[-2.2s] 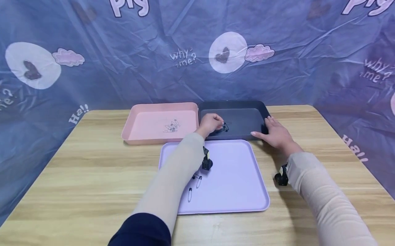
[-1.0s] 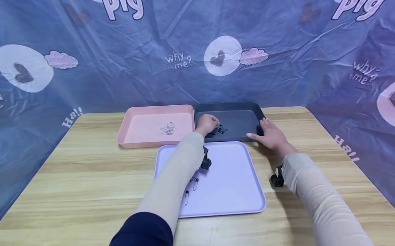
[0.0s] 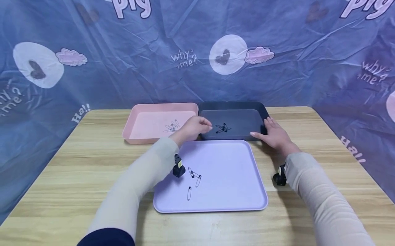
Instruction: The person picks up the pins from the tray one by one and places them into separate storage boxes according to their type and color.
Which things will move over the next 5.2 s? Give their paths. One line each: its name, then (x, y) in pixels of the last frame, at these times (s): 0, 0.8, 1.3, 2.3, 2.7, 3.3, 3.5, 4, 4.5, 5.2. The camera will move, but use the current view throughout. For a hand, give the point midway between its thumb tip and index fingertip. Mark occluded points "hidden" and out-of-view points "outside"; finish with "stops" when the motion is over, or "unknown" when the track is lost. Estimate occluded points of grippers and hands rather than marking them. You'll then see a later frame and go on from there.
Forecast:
black safety pin: (191, 172) (191, 172) (191, 172) (191, 174) (189, 174) (184, 170) (186, 166) (199, 149) (213, 131) (218, 125)
left hand: (215, 128) (200, 147) (195, 165) (192, 174) (190, 174) (186, 169) (187, 164) (200, 148) (213, 130) (220, 121)

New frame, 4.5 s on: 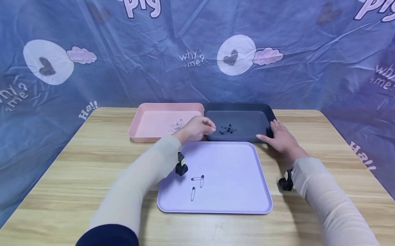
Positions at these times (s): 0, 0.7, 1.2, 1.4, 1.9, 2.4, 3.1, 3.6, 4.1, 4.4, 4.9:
left hand: (219, 130) (226, 122) (227, 121) (227, 122) (229, 121) (228, 117) (217, 138) (207, 160) (202, 178) (200, 183) (198, 183)

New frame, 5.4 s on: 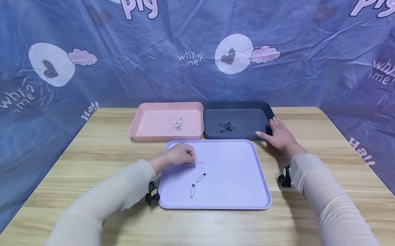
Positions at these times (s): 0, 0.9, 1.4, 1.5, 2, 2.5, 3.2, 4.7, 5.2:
black safety pin: (199, 162) (224, 132) (230, 127) (231, 126) hidden hidden hidden hidden hidden
left hand: (198, 163) (226, 133) (232, 123) (233, 122) (236, 124) (235, 122) (223, 128) (198, 186) (197, 191)

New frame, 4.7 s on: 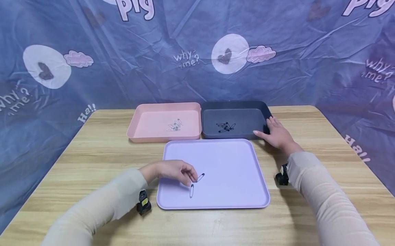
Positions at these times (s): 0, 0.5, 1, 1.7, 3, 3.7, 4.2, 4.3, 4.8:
black safety pin: (191, 191) (191, 192) (193, 192) (207, 154) (219, 125) hidden hidden hidden hidden
left hand: (196, 185) (195, 190) (193, 191) (207, 154) (222, 120) (221, 122) (224, 119) (224, 119) (219, 127)

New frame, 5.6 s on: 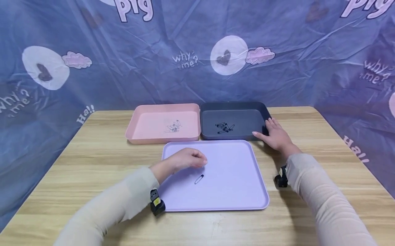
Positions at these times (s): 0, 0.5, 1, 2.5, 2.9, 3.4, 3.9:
black safety pin: (199, 179) (199, 179) (202, 180) hidden (226, 129) (228, 130) hidden
left hand: (210, 164) (203, 179) (199, 183) (224, 134) (229, 125) (231, 125) (233, 122)

